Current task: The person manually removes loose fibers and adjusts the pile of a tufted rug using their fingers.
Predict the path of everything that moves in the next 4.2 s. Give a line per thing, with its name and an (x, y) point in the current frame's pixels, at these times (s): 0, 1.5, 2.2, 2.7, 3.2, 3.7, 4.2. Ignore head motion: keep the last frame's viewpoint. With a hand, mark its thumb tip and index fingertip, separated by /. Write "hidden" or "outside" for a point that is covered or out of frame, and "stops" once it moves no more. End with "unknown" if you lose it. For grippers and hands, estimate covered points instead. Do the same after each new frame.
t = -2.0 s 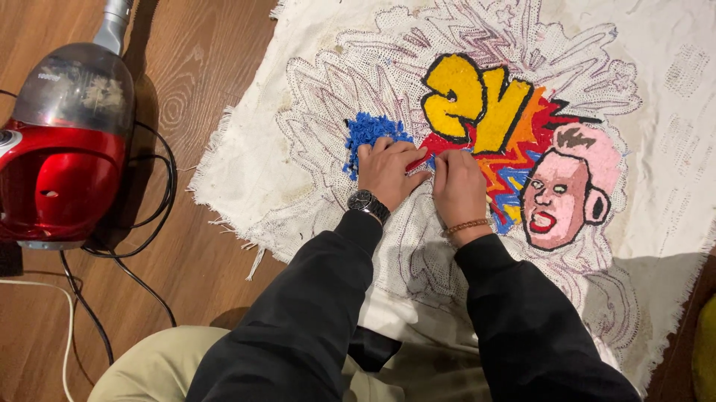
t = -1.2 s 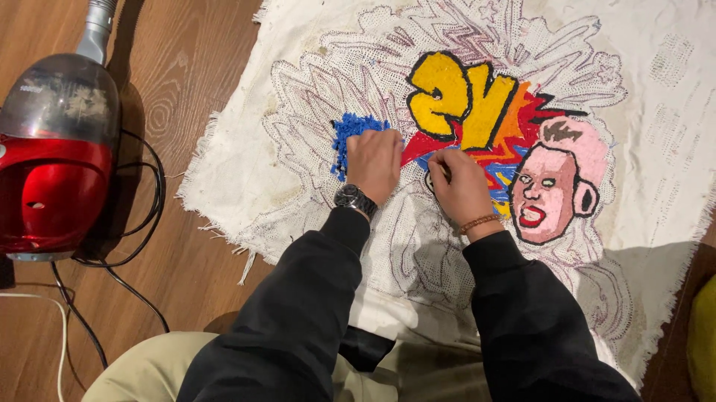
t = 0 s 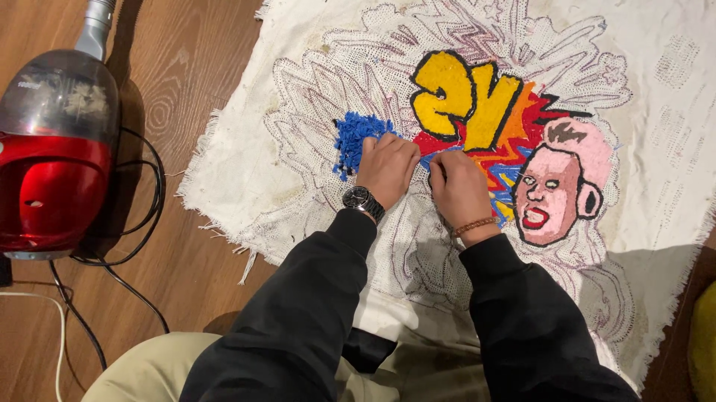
left hand: (420, 154)/(415, 157) (415, 168)/(416, 143) (413, 166)/(417, 148) stops

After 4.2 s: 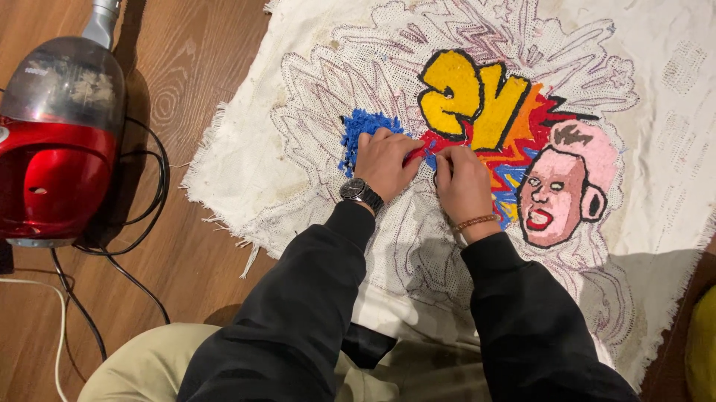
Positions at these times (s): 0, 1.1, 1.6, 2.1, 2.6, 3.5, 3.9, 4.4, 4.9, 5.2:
thin wooden stick: hidden (459, 168) hidden hidden hidden (488, 181) (492, 182) (493, 178) stops
pile of blue yarn scraps: (364, 132) (381, 129) (376, 114) (368, 114) stops
left hand: (417, 157)/(421, 145) (369, 126)/(374, 107) (408, 151)/(404, 123) (407, 155)/(401, 139) (453, 170)/(433, 127) (453, 184)/(423, 136) (449, 181)/(421, 137) unknown
right hand: (441, 158)/(440, 160) (449, 171)/(449, 163) (512, 163)/(518, 166) (499, 169)/(517, 170) (467, 167)/(467, 160) (456, 167)/(455, 164) (455, 163)/(456, 160) (461, 166)/(461, 163) (457, 165)/(456, 163) (454, 161)/(454, 162)

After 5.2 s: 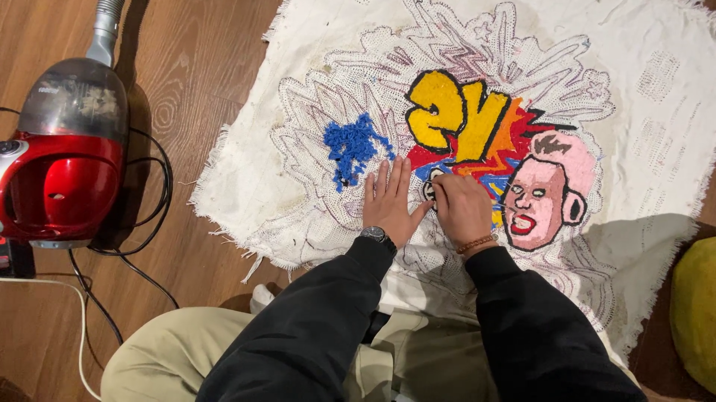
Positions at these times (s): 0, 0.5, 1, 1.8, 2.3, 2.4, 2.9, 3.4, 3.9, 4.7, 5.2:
left hand: (433, 202)/(407, 161) (432, 203)/(407, 162) (434, 204)/(408, 162) (416, 180)/(417, 179) (389, 166)/(388, 147) (405, 171)/(405, 155) (424, 190)/(416, 165) (425, 191)/(418, 168) (426, 191)/(418, 166) (416, 174)/(413, 178) (423, 184)/(415, 163)

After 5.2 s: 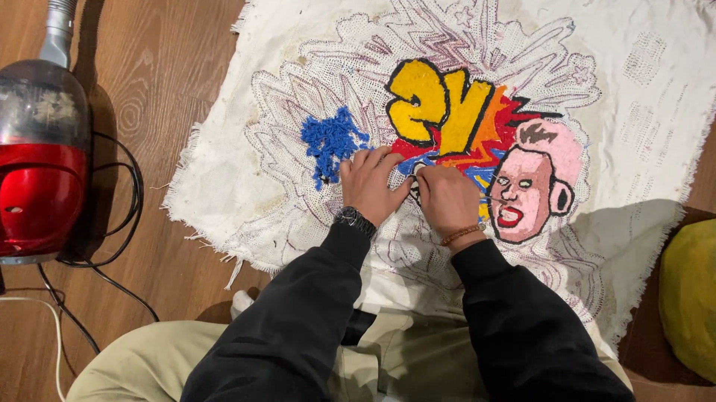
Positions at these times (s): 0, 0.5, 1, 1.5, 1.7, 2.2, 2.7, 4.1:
left hand: (411, 180)/(402, 158) (409, 180)/(402, 159) (409, 180)/(401, 157) (407, 180)/(399, 158) (408, 180)/(400, 158) (407, 179)/(406, 167) (395, 166)/(394, 167) (408, 170)/(404, 166)

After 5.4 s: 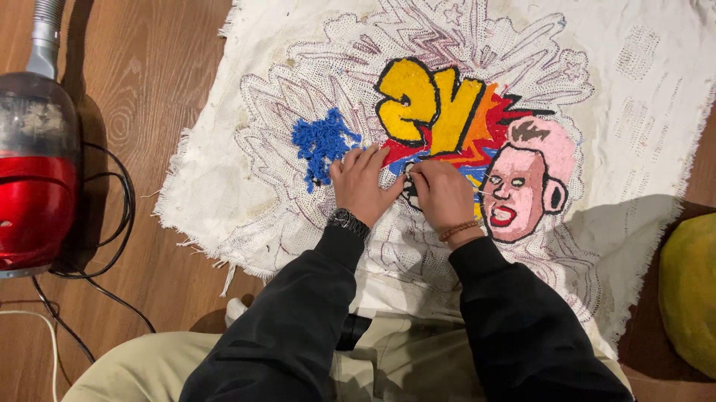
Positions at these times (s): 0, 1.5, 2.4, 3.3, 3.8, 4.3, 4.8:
left hand: (404, 176)/(388, 148) (404, 177)/(400, 163) (403, 171)/(401, 170) (392, 162)/(392, 156) stops

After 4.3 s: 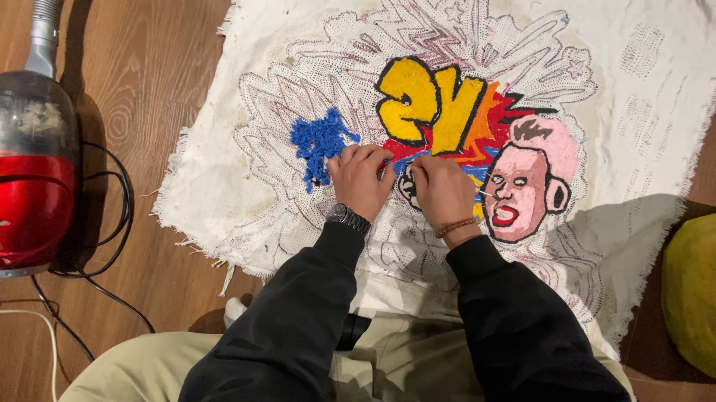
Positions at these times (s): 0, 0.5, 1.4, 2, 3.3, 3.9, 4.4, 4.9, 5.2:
left hand: (390, 166)/(392, 158) (392, 167)/(393, 157) (381, 155)/(383, 159) (387, 163)/(388, 157) (387, 162)/(388, 156) (397, 175)/(395, 163) (378, 149)/(377, 149) (383, 167)/(383, 150) (383, 167)/(382, 150)

